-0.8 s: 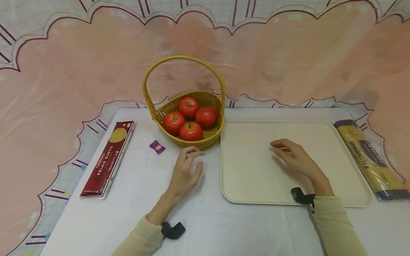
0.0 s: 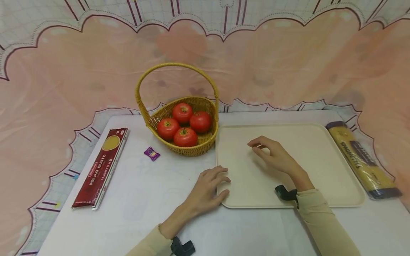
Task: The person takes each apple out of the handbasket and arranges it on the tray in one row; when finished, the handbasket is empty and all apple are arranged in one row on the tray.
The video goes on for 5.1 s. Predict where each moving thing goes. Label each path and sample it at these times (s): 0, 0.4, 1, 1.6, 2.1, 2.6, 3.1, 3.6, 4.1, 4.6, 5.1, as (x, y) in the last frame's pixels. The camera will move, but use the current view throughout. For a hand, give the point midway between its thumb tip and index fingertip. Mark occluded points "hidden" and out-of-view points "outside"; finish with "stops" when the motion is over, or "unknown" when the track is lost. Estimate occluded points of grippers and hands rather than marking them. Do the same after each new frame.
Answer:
red apple: (185, 138) (185, 138) (185, 138) (185, 138) (185, 138) (185, 138) (184, 139) (184, 138) (186, 133) (192, 133) (203, 129)
left hand: (224, 187) (231, 201) (233, 207) (233, 207) (233, 207) (233, 207) (233, 207) (233, 207) (233, 206) (233, 205) (227, 189)
right hand: (247, 148) (234, 145) (217, 139) (199, 137) (187, 137) (177, 139) (174, 139) (174, 138) (177, 134) (183, 133) (196, 128)

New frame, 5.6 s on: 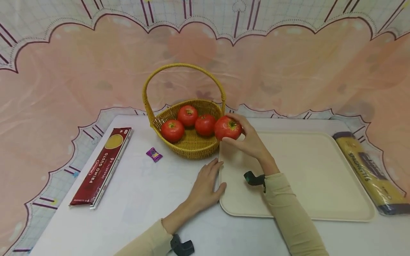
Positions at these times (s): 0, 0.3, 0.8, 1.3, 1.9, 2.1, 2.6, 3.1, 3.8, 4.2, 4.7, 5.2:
red apple: (228, 129) (232, 129) (240, 127) (243, 129) (243, 133) stops
right hand: (221, 127) (225, 127) (232, 125) (235, 125) (235, 128) (235, 129) (235, 131) (234, 131) (234, 130) (235, 127) (232, 126) (223, 126)

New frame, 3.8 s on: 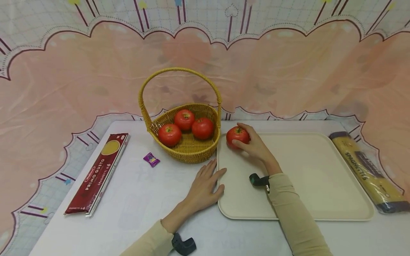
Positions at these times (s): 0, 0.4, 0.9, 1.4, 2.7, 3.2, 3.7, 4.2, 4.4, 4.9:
right hand: (231, 132) (231, 129) (228, 128) (220, 128) (189, 126) (187, 131) (189, 134) stops

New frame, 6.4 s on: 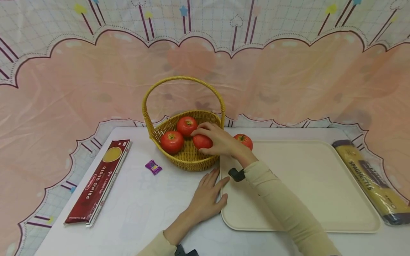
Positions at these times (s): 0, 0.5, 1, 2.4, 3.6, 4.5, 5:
red apple: (203, 140) (207, 140) (213, 140) (229, 141) (242, 138) (250, 136) (255, 135)
right hand: (192, 143) (195, 142) (200, 141) (220, 138) (232, 134) (239, 132) (244, 131)

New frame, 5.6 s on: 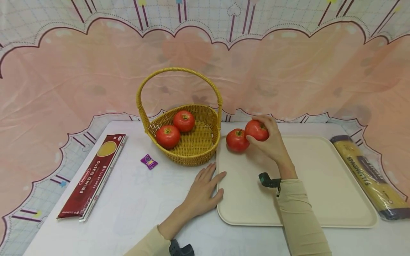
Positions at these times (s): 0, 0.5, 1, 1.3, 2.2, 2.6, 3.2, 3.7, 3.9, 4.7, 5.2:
red apple: (257, 132) (261, 130) (261, 134) (260, 136) stops
right hand: (245, 128) (250, 127) (251, 130) (250, 132) (253, 132) (253, 132) (255, 127) (249, 127) (246, 127) (223, 132) (212, 134)

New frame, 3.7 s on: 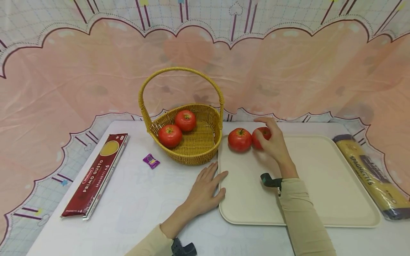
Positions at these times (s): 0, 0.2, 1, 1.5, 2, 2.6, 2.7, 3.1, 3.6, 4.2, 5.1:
right hand: (251, 126) (247, 127) (225, 132) (214, 134) (207, 130) (196, 124) (195, 123) (189, 117) (184, 110) (181, 110) (178, 116)

